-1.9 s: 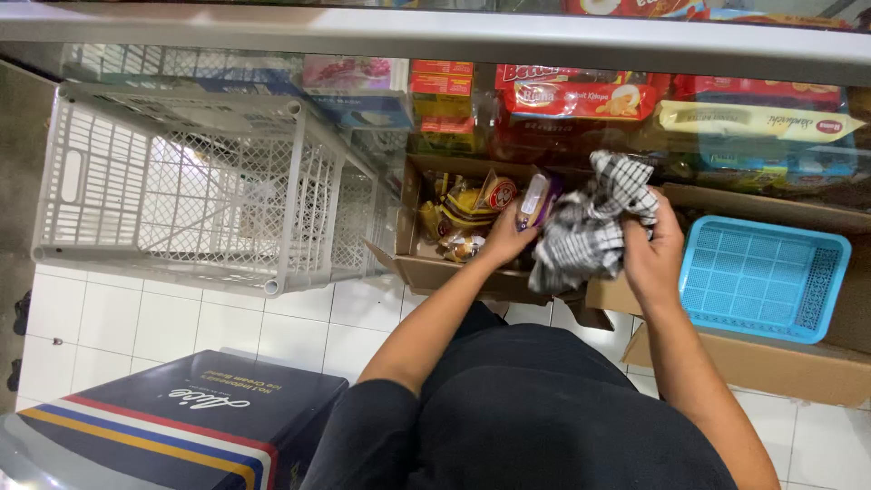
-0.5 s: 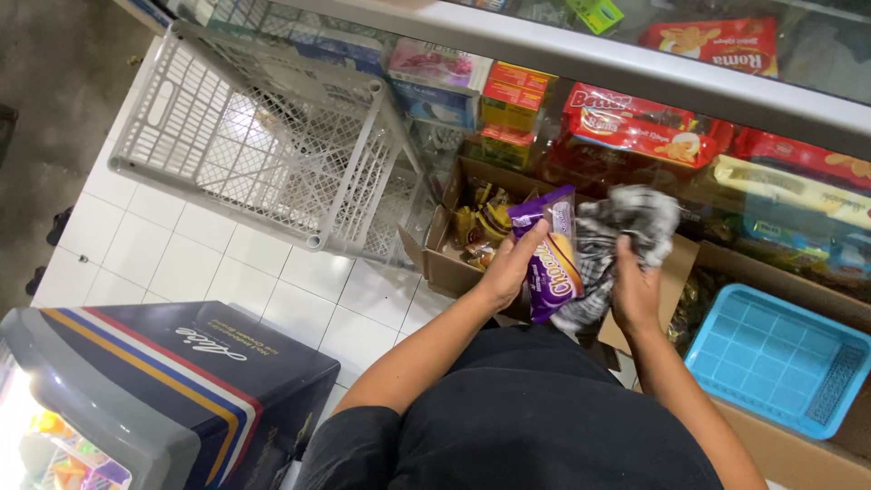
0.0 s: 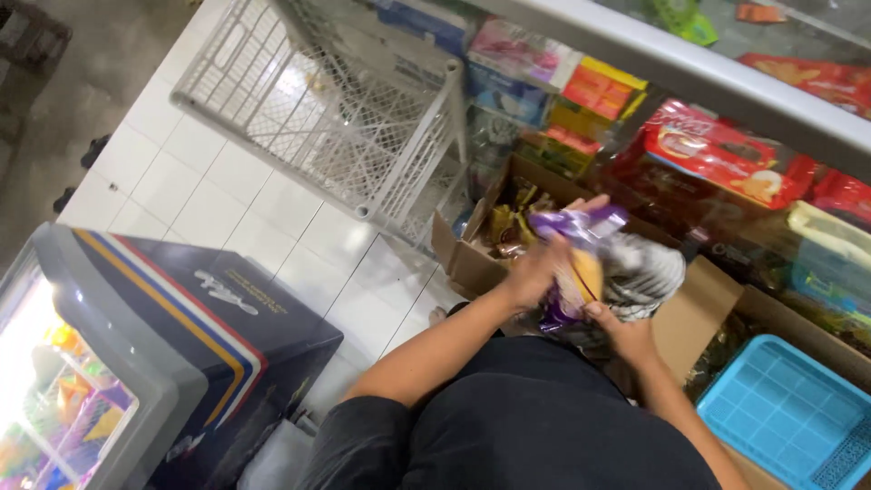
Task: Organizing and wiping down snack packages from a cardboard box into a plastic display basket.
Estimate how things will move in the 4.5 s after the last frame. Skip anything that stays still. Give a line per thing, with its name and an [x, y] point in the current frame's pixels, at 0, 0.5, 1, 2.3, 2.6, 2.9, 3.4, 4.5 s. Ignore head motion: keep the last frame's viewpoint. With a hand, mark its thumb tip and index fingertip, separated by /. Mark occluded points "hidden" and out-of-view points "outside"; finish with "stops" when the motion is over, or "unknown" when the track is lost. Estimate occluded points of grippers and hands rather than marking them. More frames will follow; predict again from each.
black-and-white checkered cloth: [637, 276] [526, 287] [408, 314] [240, 226] [262, 216] [270, 217] [251, 214] [538, 329]
purple chocolate bun packet: [574, 265] [493, 280] [306, 301] [322, 175] [340, 127] [342, 108] [313, 106] hidden
left hand: [562, 236]/[590, 199] [469, 272]/[475, 252] [256, 279]/[287, 270] [243, 228]/[249, 221] [266, 217]/[269, 210] [273, 218]/[277, 211] [257, 211]/[261, 206] [488, 188]/[481, 161]
right hand: [590, 304]/[608, 262] [485, 313]/[499, 271] [398, 279]/[405, 282] [317, 180]/[336, 183] [339, 128]/[355, 113] [339, 109]/[348, 98] [326, 117]/[338, 101] [581, 327]/[593, 295]

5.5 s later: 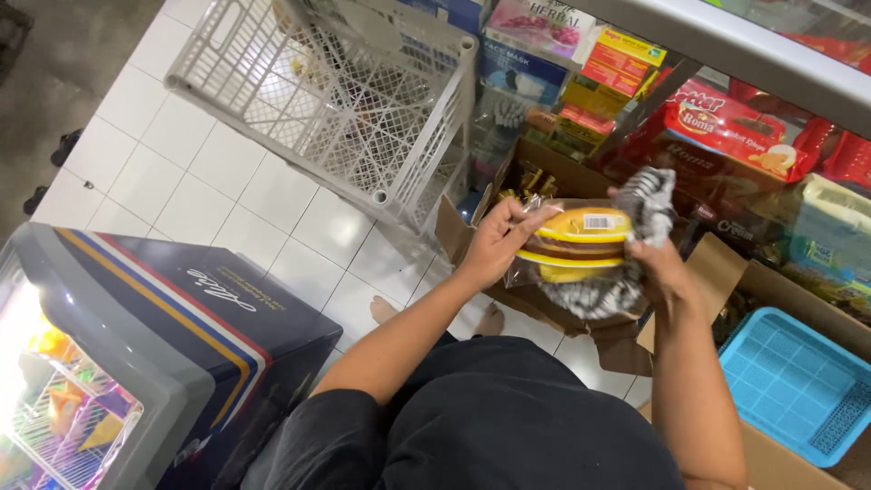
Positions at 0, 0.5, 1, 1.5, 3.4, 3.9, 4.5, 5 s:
black-and-white checkered cloth: [634, 245] [567, 248] [459, 144] [382, 127] [623, 220] [543, 242] [589, 224] [692, 207]
yellow-striped bread packet with red label: [574, 240] [517, 204] [461, 213] [346, 92] [311, 16] [305, 29] stops
left hand: [533, 220]/[526, 227] [514, 202]/[508, 160] [456, 183]/[476, 156] [291, 76]/[309, 54] outside [345, 66]/[346, 42] [451, 161]/[461, 123] [547, 214]/[553, 167]
right hand: [627, 238]/[620, 199] [529, 287]/[519, 277] [424, 168]/[446, 92] [375, 182]/[367, 154] [640, 235]/[654, 226] [507, 219]/[511, 217] [584, 214]/[592, 212] [637, 191]/[682, 177]

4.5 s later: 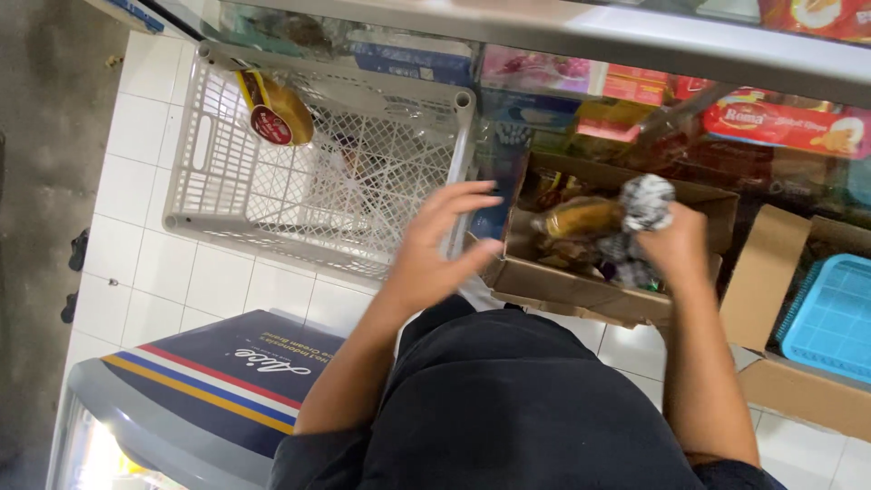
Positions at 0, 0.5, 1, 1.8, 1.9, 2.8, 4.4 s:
black-and-white checkered cloth: [640, 225] [801, 228] [752, 165] [758, 203] [781, 202] [583, 189] hidden
yellow-striped bread packet with red label: [578, 219] [597, 231] [617, 255] [643, 233] [651, 227] [483, 210] [277, 127]
left hand: [497, 249]/[495, 203] [600, 242]/[592, 187] [618, 261]/[621, 210] [613, 218]/[618, 163] [623, 224]/[606, 150] [504, 282]/[399, 193] [243, 112]/[244, 102]
right hand: [631, 216]/[638, 210] [723, 221]/[775, 189] [693, 180]/[731, 142] [685, 239]/[709, 185] [684, 237]/[713, 180] [501, 245]/[527, 171] unknown

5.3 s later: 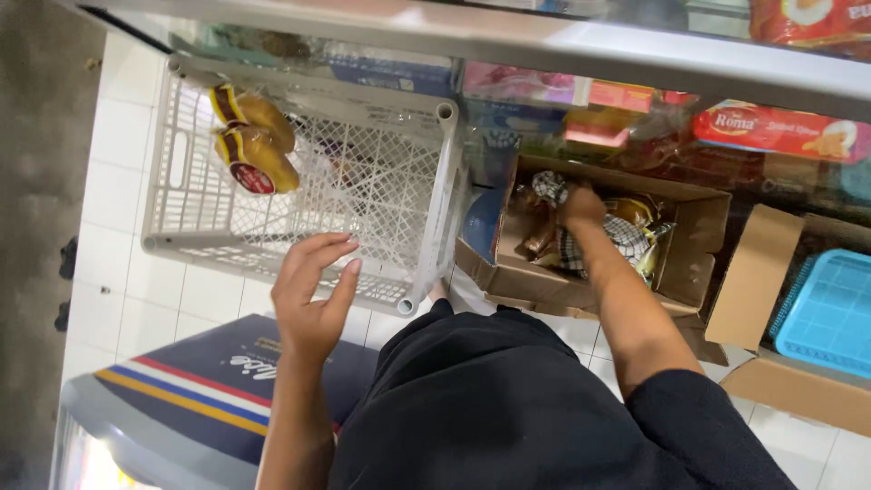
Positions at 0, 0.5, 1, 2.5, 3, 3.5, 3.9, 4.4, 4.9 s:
black-and-white checkered cloth: [610, 235] [638, 262] [722, 210] [360, 167] [593, 222] [694, 246] [627, 266] [625, 256] [671, 300]
yellow-striped bread packet with red label: [533, 204] [561, 257] [539, 256] [303, 228] [249, 188] [272, 206] [265, 205] [264, 198] [251, 198]
yellow-striped bread packet with red label: hidden hidden hidden hidden hidden [628, 215] [628, 215] [624, 211] [621, 236]
left hand: [356, 261]/[350, 243] [568, 292]/[565, 208] [515, 222]/[539, 200] [244, 227]/[241, 200] [212, 172]/[213, 169] [250, 204]/[246, 176] [264, 227]/[253, 206] [268, 231]/[260, 219] [342, 211]/[335, 185]
right hand: [559, 204]/[571, 189] [648, 263]/[632, 233] [632, 223]/[669, 189] [351, 234]/[350, 187] [606, 180]/[624, 170] [701, 239]/[700, 243] [553, 236]/[561, 228] [636, 217]/[656, 226] [653, 275]/[664, 262]

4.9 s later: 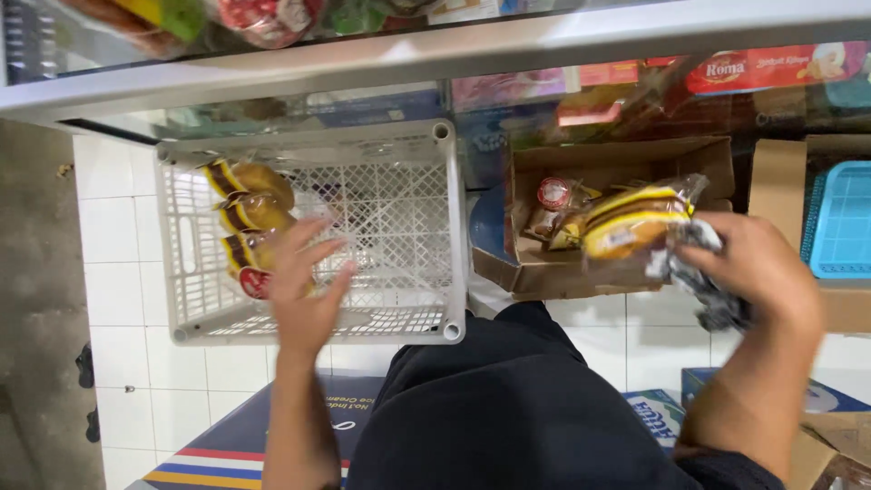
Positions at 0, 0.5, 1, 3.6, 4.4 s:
black-and-white checkered cloth: [701, 272] [576, 269] [477, 246] [544, 203] [360, 266]
yellow-striped bread packet with red label: [637, 222] [452, 307] [368, 310] [256, 294] [264, 307]
left hand: [356, 266]/[344, 241] [472, 298]/[474, 248] [376, 290]/[374, 280] [215, 273]/[218, 262] [232, 296]/[229, 292]
right hand: [676, 251]/[682, 235] [551, 304]/[524, 256] [456, 251]/[454, 229] [497, 209]/[490, 188] [298, 255]/[309, 237]

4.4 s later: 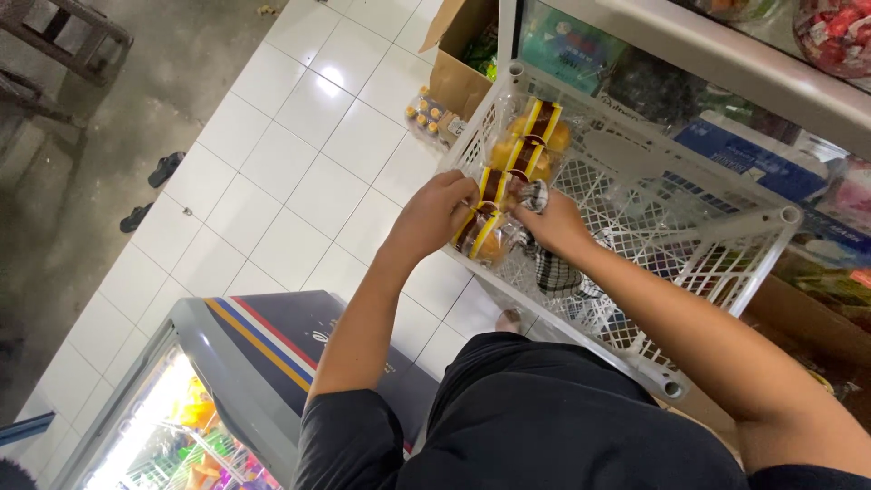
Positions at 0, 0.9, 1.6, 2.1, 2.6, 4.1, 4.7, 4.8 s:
black-and-white checkered cloth: [551, 252] [574, 241] [654, 267] outside [843, 459] [862, 369] [796, 295] [761, 263]
yellow-striped bread packet with red label: [483, 233] [483, 230] [469, 221] stops
yellow-striped bread packet with red label: hidden hidden hidden [784, 368] [784, 368] [649, 245] [665, 285] [640, 261]
left hand: [465, 206]/[469, 201] [478, 232]/[484, 206] [500, 215]/[492, 180] [768, 345]/[787, 327] [811, 407]/[824, 388] [715, 278]/[745, 273] [688, 287]/[706, 206] [670, 279]/[682, 215]
right hand: [510, 207]/[520, 198] [541, 215]/[558, 214] [643, 287]/[649, 270] outside [786, 376]/[799, 390] [754, 397]/[761, 375] [714, 320]/[736, 270] [674, 309]/[704, 261]

